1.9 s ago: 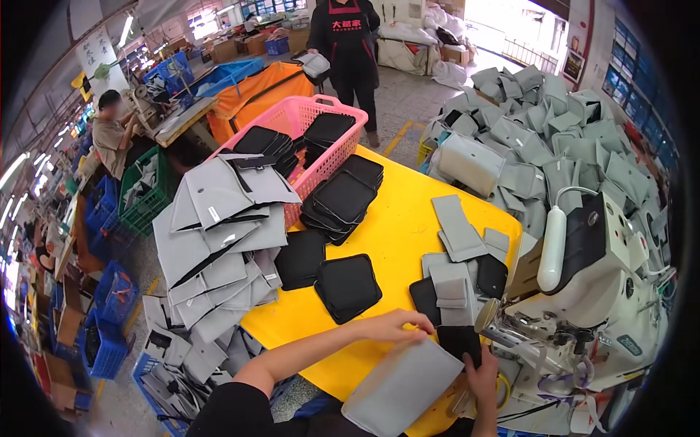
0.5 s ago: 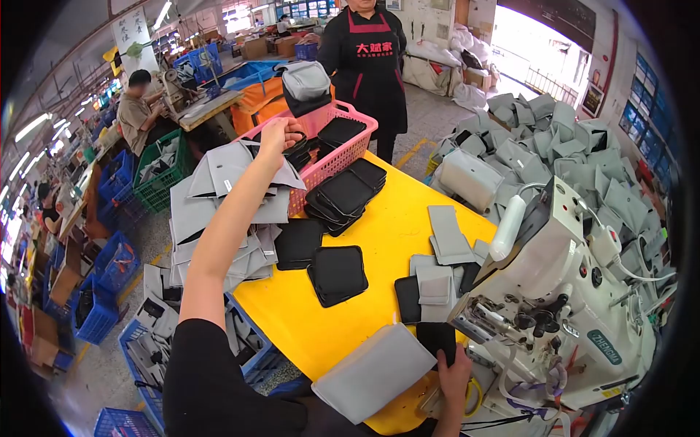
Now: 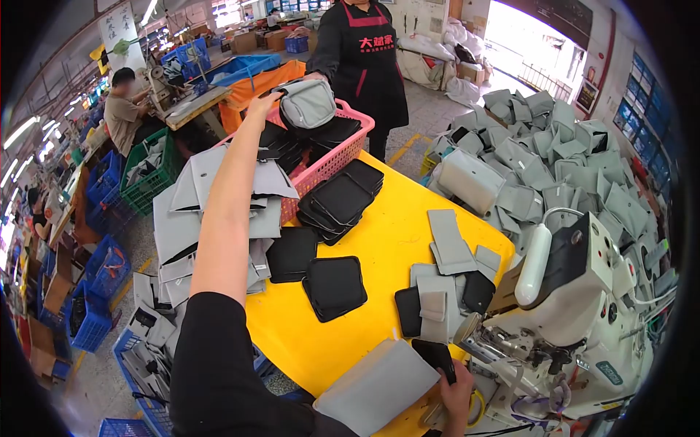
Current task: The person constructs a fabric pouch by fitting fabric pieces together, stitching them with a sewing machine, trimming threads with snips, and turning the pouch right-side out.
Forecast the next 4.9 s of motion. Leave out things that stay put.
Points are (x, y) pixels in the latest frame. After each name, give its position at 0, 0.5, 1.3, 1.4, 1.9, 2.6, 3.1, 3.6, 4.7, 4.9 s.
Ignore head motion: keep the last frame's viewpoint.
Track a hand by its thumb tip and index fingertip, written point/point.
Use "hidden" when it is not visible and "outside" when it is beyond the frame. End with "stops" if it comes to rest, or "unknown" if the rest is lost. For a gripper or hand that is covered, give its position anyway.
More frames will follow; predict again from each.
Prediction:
black bag with grey lining and flap: (306, 105) (311, 106) (358, 224) (362, 248) (368, 338) (359, 343) (355, 362) (364, 351) (379, 354) (364, 323)
black padded panel with grey flap: (434, 356) (434, 356) (435, 357) (434, 355) (452, 362) stops
left hand: (279, 94)/(265, 102) (306, 106)/(296, 106) (326, 208)/(327, 198) (330, 231)/(332, 221) (342, 323)/(340, 306) (339, 315)/(348, 318) (336, 369)/(351, 364) (329, 394)/(345, 394) (330, 370)/(358, 359) (348, 325)/(353, 312)

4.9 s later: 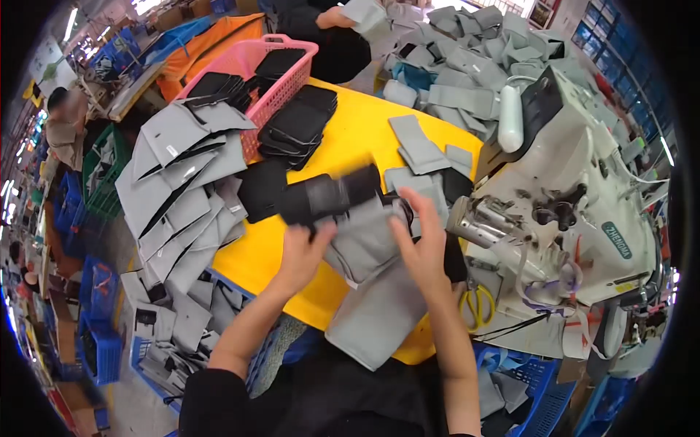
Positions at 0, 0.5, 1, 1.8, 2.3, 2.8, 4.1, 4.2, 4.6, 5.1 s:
grey fabric pouch body: (381, 314) (381, 314) (403, 321) (403, 317) (385, 320) (387, 322) (388, 317) (388, 317) (394, 335) (401, 348)
black bag with grey lining and flap: (352, 222) (319, 187) (253, 162) (322, 184) (296, 223) stops
black padded panel with grey flap: (455, 258) (455, 258) (455, 258) (455, 258) (439, 258) (432, 251) (435, 271) (443, 280) (445, 275) (421, 315)
left hand: (337, 235)/(338, 221) (277, 171)/(286, 164) (176, 173)/(198, 148) (269, 194)/(295, 184) (394, 269)/(392, 269) (384, 293)/(388, 289) (404, 233)/(413, 220) (405, 228)/(415, 218) (398, 305)/(405, 302) (381, 337)/(400, 333)
right hand: (400, 224)/(405, 198) (414, 236)/(416, 216) (414, 272)/(410, 266) (445, 295)/(446, 287) (452, 271)/(460, 259) (443, 257)/(455, 240) (453, 286)/(458, 263) (458, 294)/(462, 270) (467, 297)/(469, 275) (439, 328)/(433, 309)

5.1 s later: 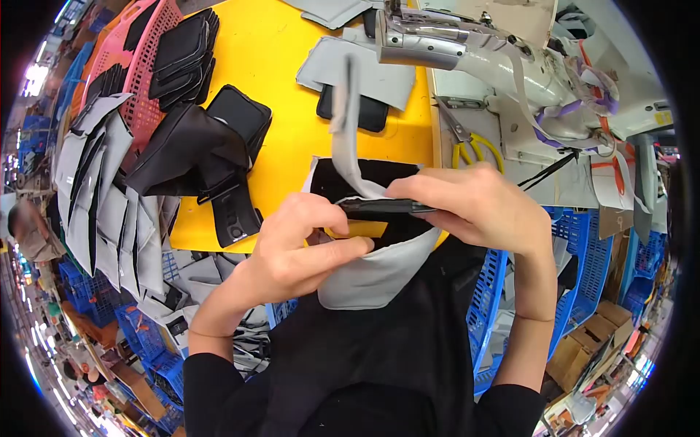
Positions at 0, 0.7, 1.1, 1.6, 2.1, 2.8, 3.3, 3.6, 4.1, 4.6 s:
grey fabric pouch body: (372, 268) (351, 266) (340, 269) (342, 263) (351, 260) (279, 128) (321, 63) (320, 55) (322, 48) (290, 34)
black padded panel with grey flap: (383, 204) (359, 219) (352, 237) (354, 228) (356, 218) (365, 7) hidden hidden hidden hidden
left hand: (344, 255)/(362, 243) (321, 246)/(330, 231) (326, 250)/(332, 231) (330, 241)/(332, 226) (330, 232)/(326, 219) (345, 27)/(339, 33) (358, 6)/outside outside (212, 105)/(205, 97) (183, 85)/(172, 67)
right hand: (426, 213)/(400, 187) (404, 238)/(417, 228) (397, 252)/(417, 247) (397, 245)/(418, 236) (401, 237)/(411, 224) (391, 90)/(399, 108) (402, 58)/(407, 81) (405, 48)/(405, 72) (399, 64)/(408, 94) (403, 42)/(400, 74)

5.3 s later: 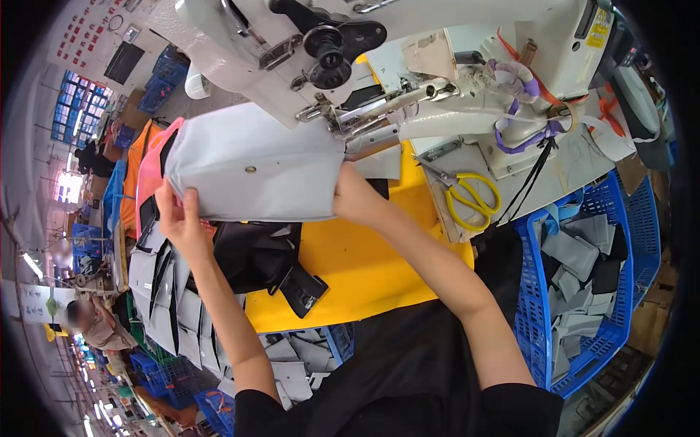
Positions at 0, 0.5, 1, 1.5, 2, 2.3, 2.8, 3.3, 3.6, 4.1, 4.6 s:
grey fabric pouch body: (257, 166) (240, 170) (241, 157) (234, 173) (231, 172) (240, 173) (235, 163) (255, 185) (255, 174) (237, 174) (264, 171)
black padded panel with grey flap: (366, 147) (351, 170) (340, 169) (328, 168) (328, 168) (335, 171) (339, 175) (344, 178) (347, 172) (355, 160) (342, 173)
left hand: (193, 190)/(177, 174) (168, 212)/(140, 188) (328, 190)/(335, 170) (310, 174)/(317, 153) (311, 175)/(324, 150) (316, 182)/(333, 156) (325, 179)/(333, 150) (313, 233)/(324, 195) (292, 202)/(312, 170) (302, 182)/(319, 153) (280, 180)/(292, 173)
right hand: (306, 195)/(300, 181) (341, 176)/(346, 168) (321, 183)/(323, 181) (336, 159)/(345, 160) (344, 147)/(342, 155) (340, 178)/(346, 177) (323, 180)/(335, 184) (344, 177)/(355, 191) (350, 188)/(364, 191) (350, 176)/(360, 169) (340, 188)/(351, 176)

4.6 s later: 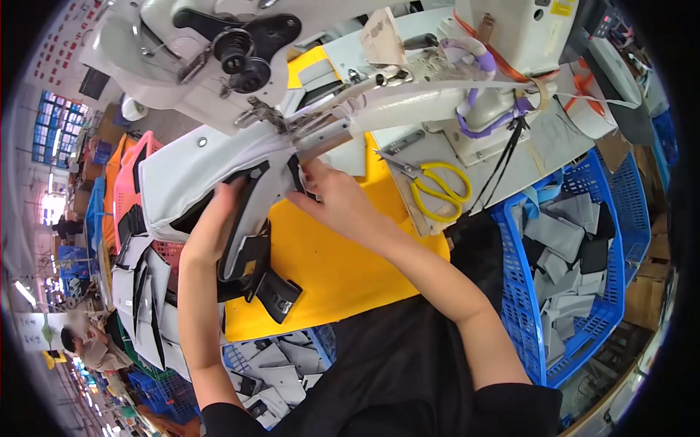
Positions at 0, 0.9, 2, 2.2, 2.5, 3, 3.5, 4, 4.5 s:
grey fabric pouch body: (219, 180) (207, 185) (215, 179) (218, 181) (224, 181) (218, 178) (214, 177) (198, 162) (204, 148)
yellow-handled scissors: (427, 181) (427, 181) (418, 178) (424, 183) (376, 194) (391, 207) (416, 162) stops
left hand: (233, 188)/(248, 179) (255, 138)/(272, 155) (274, 148)/(282, 151) (277, 151)/(286, 153) (278, 155)/(287, 152) (276, 154)/(283, 145) (273, 154)/(290, 159) (281, 147)/(286, 147) (275, 140)/(286, 142)
right hand: (297, 190)/(308, 177) (300, 174)/(308, 161) (431, 192)/(427, 170) (437, 202)/(437, 176) (370, 215)/(390, 186) (383, 222)/(400, 200) (333, 162)/(337, 160) (289, 147)/(292, 173) (289, 181)/(291, 184)

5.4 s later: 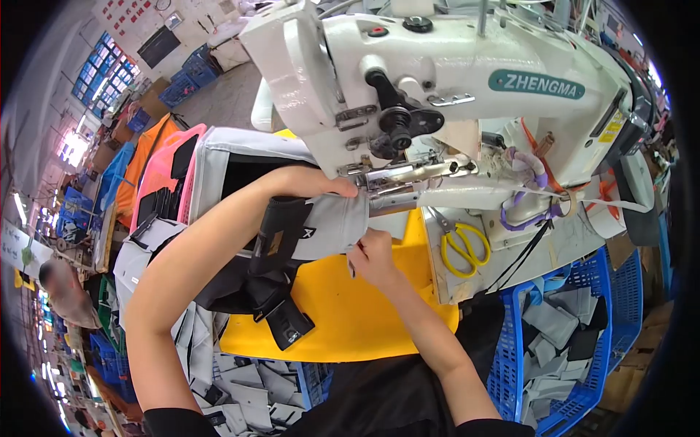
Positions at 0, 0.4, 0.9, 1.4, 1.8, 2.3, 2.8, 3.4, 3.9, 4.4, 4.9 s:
grey fabric pouch body: (273, 180) (274, 205) (274, 213) (276, 210) (283, 218) (286, 221) (272, 193) (288, 203) (296, 211) (290, 196) (281, 192)
black padded panel with grey flap: hidden (351, 257) (364, 269) (368, 268) (373, 267) (374, 262) (373, 244) hidden hidden (358, 213) hidden
left hand: (361, 190)/(360, 190) (307, 279)/(314, 249) (315, 241)/(349, 219) (314, 244)/(354, 225) (318, 233)/(364, 211) (332, 258)/(338, 252) (335, 221)/(342, 213) (277, 190)/(279, 199) (301, 171)/(317, 171) (313, 209)/(323, 185) (361, 219)/(352, 211)
right hand: (349, 237)/(349, 240) (349, 239)/(350, 240) (353, 236)/(357, 241) (345, 229)/(351, 233) (364, 228)/(368, 242) (376, 256)/(383, 254) (375, 221)/(378, 223) (374, 189)/(374, 174) (377, 235)/(384, 231) (347, 228)/(354, 233) (352, 228)/(352, 230)

